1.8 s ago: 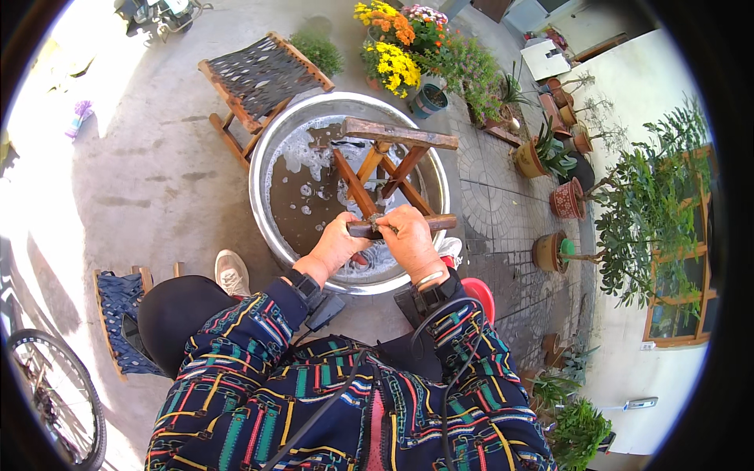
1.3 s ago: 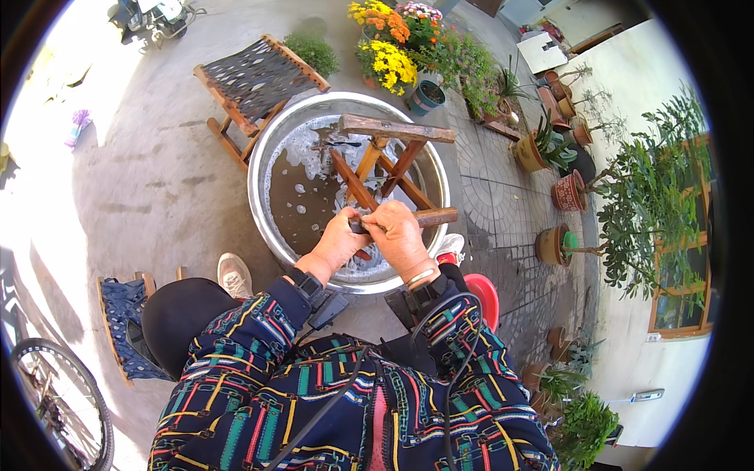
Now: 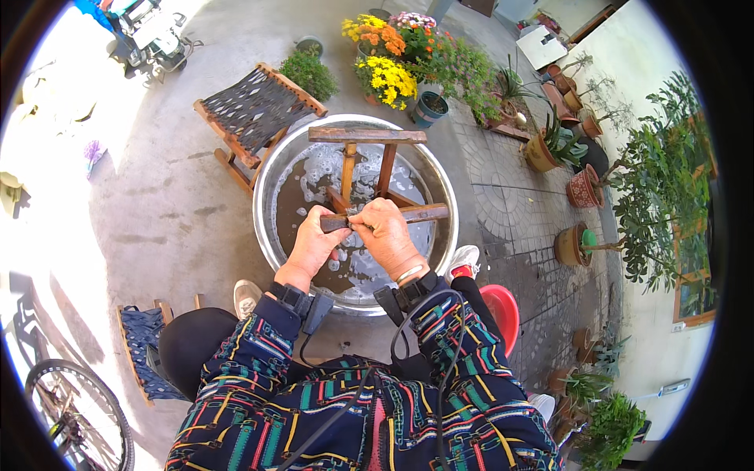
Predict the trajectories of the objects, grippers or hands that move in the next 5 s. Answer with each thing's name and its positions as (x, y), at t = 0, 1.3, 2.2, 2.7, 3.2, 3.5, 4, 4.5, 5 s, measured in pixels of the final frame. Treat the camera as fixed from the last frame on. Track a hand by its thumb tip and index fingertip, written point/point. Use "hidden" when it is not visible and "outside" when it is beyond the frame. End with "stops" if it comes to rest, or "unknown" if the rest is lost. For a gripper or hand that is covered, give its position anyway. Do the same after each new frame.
steel wool scrubber: hidden hidden (352, 213) (351, 214) (351, 216) (350, 217) (366, 219) (380, 206) (434, 224)
right hand: (358, 230)/(358, 224) (369, 223)/(368, 218) (359, 225)/(359, 220) (369, 222)/(368, 216) (362, 223)/(362, 218) (355, 228)/(356, 222) (364, 230)/(364, 225) (384, 211)/(385, 204) (425, 219)/(435, 210)

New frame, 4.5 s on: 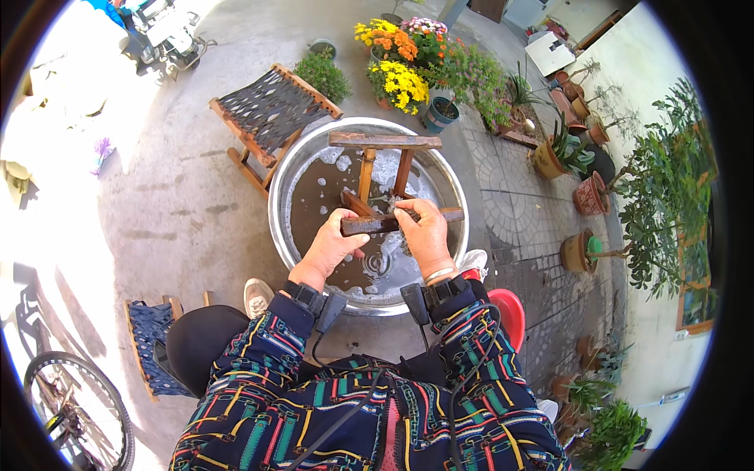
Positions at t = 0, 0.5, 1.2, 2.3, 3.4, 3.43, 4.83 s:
steel wool scrubber: (395, 207) (447, 226) hidden hidden hidden hidden (421, 235)
right hand: (399, 212)/(400, 206) (437, 222)/(447, 213) (433, 215)/(439, 211) (432, 221)/(438, 225) (457, 209)/(460, 213) (455, 210)/(459, 213) (421, 253)/(421, 226)

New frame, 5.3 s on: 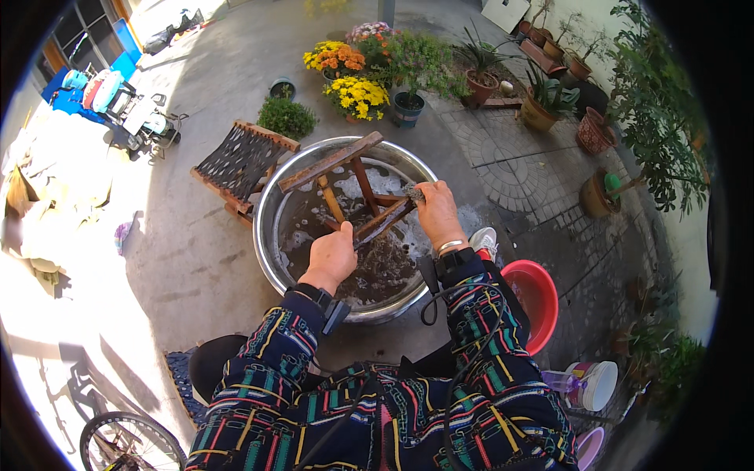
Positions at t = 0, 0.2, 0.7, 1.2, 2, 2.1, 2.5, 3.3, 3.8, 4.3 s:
steel wool scrubber: (413, 193) (378, 223) (410, 194) (389, 213) (382, 216) (363, 226) (325, 222) (341, 245) (343, 251) (333, 252)
left hand: (350, 250)/(345, 236) (350, 251)/(345, 238) (349, 250)/(344, 236) (356, 251)/(341, 221) (356, 239)/(342, 215) (371, 230)/(353, 207) (334, 224)/(325, 213) (341, 257)/(349, 243) (337, 268)/(351, 255) (331, 272)/(345, 261)
right hand: (412, 203)/(409, 189) (389, 222)/(383, 210) (415, 202)/(412, 191) (392, 223)/(391, 209) (371, 225)/(384, 204) (362, 236)/(370, 211) (379, 207)/(378, 196) (369, 208)/(374, 215) stops

